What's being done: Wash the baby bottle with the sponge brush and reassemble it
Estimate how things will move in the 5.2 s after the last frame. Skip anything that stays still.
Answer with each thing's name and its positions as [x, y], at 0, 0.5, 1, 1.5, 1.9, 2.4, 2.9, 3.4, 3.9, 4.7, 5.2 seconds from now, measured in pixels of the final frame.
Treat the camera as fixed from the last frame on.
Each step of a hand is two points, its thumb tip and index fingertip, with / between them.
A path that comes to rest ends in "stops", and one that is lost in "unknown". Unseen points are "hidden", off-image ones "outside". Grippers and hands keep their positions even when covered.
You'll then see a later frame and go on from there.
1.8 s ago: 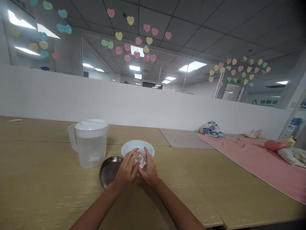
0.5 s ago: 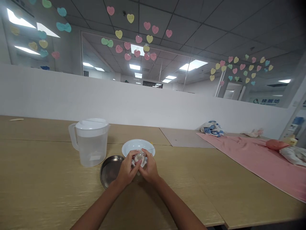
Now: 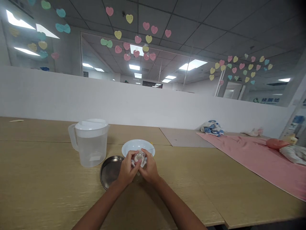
clear plastic bottle cap: [140, 157] [140, 156] [139, 156] [139, 157] [139, 157] [140, 157] [141, 156] [144, 154] [148, 151] [152, 150] [159, 144]
left hand: [139, 160]/[138, 153] [139, 159]/[138, 153] [139, 159]/[138, 152] [139, 159]/[138, 153] [139, 159]/[137, 153] [139, 160]/[137, 153] [146, 176]/[137, 148] [146, 175]/[138, 148] [147, 172]/[143, 156] [148, 169]/[145, 157] [146, 170]/[142, 154]
right hand: [138, 163]/[141, 149] [138, 163]/[141, 149] [138, 163]/[141, 149] [138, 163]/[141, 150] [138, 163]/[140, 150] [139, 162]/[141, 150] [139, 163]/[142, 151] [143, 160]/[147, 148] [147, 157]/[152, 147] [151, 155]/[157, 145] [158, 148]/[164, 140]

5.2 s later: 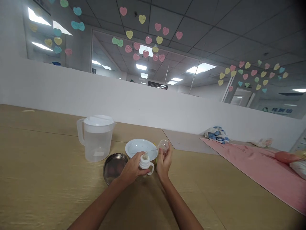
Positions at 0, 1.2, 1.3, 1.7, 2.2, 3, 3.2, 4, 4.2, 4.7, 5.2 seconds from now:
clear plastic bottle cap: [164, 146] [155, 153] [154, 153] [150, 152] hidden hidden hidden hidden [138, 152] stops
white bottle collar ring: [145, 160] [145, 160] [145, 160] [145, 160] [146, 160] [146, 161] [147, 160] [150, 151] [158, 146] [162, 146] [158, 148]
clear silicone bottle nipple: [145, 156] [145, 157] [145, 157] [146, 157] [146, 156] [147, 157] [147, 156] [151, 149] [161, 145] [166, 147] [158, 150]
left hand: [149, 170]/[146, 154] [148, 170]/[146, 154] [148, 170]/[146, 155] [148, 170]/[148, 152] [146, 170]/[142, 145] [149, 171]/[144, 148] [147, 171]/[144, 148] [149, 170]/[144, 148] [150, 170]/[144, 148] stops
right hand: [162, 150]/[169, 143] [153, 155]/[158, 143] [153, 155]/[158, 143] [152, 152]/[152, 147] [142, 162]/[145, 157] [158, 154]/[156, 146] [145, 164]/[145, 151] [150, 155]/[150, 147] [158, 148]/[155, 145] [161, 147]/[162, 145] [155, 151]/[158, 144]

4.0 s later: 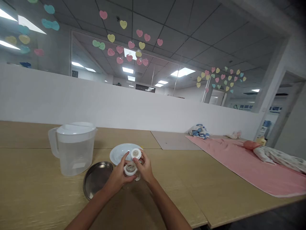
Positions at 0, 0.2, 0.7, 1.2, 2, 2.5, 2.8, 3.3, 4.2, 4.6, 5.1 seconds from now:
white bottle collar ring: [136, 154] [144, 148] [148, 148] [144, 151] [138, 155] [140, 153] [140, 154] [140, 154] [141, 155] [142, 155] [140, 158]
clear silicone bottle nipple: [136, 153] [147, 147] [152, 148] [144, 152] [142, 152] [144, 151] [144, 153] [144, 154] hidden hidden hidden
translucent pitcher with white lid: [76, 149] [76, 149] [76, 149] [76, 149] [76, 149] [76, 149] [76, 149] [76, 149] [76, 149] [76, 149] [82, 147]
left hand: [135, 174]/[130, 152] [136, 174]/[130, 153] [136, 174]/[131, 153] [136, 175]/[132, 154] [136, 175]/[133, 155] [136, 174]/[133, 155] [136, 175]/[133, 155] [136, 174]/[133, 155] [136, 175]/[131, 153] [117, 157]/[107, 147] unknown
right hand: [135, 158]/[136, 151] [143, 150]/[141, 148] [147, 149]/[148, 147] [142, 154]/[144, 146] [138, 155]/[138, 157] [142, 153]/[142, 152] [141, 153]/[143, 155] [142, 153]/[143, 155] [141, 157]/[136, 150] [140, 157]/[141, 149] [138, 158]/[137, 157]

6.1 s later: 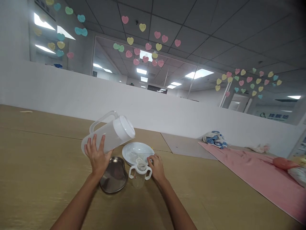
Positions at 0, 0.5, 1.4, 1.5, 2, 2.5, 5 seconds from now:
translucent pitcher with white lid: [109, 137] [112, 138] [113, 139] [113, 139] [114, 137] [116, 136] hidden
left hand: [112, 147]/[104, 135] [112, 149]/[112, 137] [113, 150]/[114, 138] [113, 150]/[114, 138] [117, 147]/[104, 135] [120, 149]/[100, 136] unknown
right hand: [149, 158]/[147, 160] [149, 158]/[147, 160] [149, 158]/[147, 161] [149, 158]/[147, 161] [149, 158]/[147, 161] [149, 158]/[147, 160] [155, 165]/[155, 162]

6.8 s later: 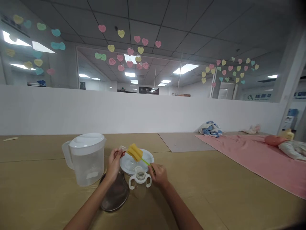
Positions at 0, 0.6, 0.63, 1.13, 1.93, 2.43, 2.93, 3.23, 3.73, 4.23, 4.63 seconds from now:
clear plastic bottle cap: [122, 151] [116, 172] [116, 172] [115, 171] hidden hidden hidden hidden hidden hidden hidden
clear silicone bottle nipple: hidden hidden hidden hidden hidden hidden hidden hidden [130, 156] [126, 161] [122, 156]
yellow sponge brush with green handle: [141, 158] [144, 152] [144, 152] [143, 151] [145, 151] [145, 151] [142, 155] [143, 154] [145, 152] [142, 154] [139, 162]
left hand: [122, 149]/[121, 151] [119, 172]/[117, 168] [119, 173]/[117, 170] [115, 172]/[118, 163] [138, 168]/[139, 168] [138, 167]/[143, 166] [137, 166]/[139, 167] [137, 163]/[139, 163] [133, 161]/[132, 154] [132, 162]/[129, 159] [124, 159]/[124, 157]

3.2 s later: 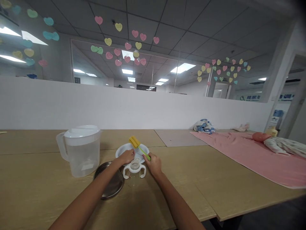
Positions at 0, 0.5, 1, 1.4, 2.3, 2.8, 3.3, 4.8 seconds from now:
clear silicone bottle nipple: hidden [126, 148] [122, 152] [118, 147] hidden hidden hidden hidden
yellow sponge brush with green handle: [139, 147] [141, 145] [138, 146] [135, 154] [140, 148] [140, 147] [140, 147] [137, 152]
left hand: [133, 155]/[135, 156] [129, 153]/[128, 147] [128, 153]/[125, 151] [120, 150]/[120, 149] [109, 157]/[107, 156] [111, 163]/[111, 165] [116, 163]/[112, 167] [122, 152]/[123, 144]

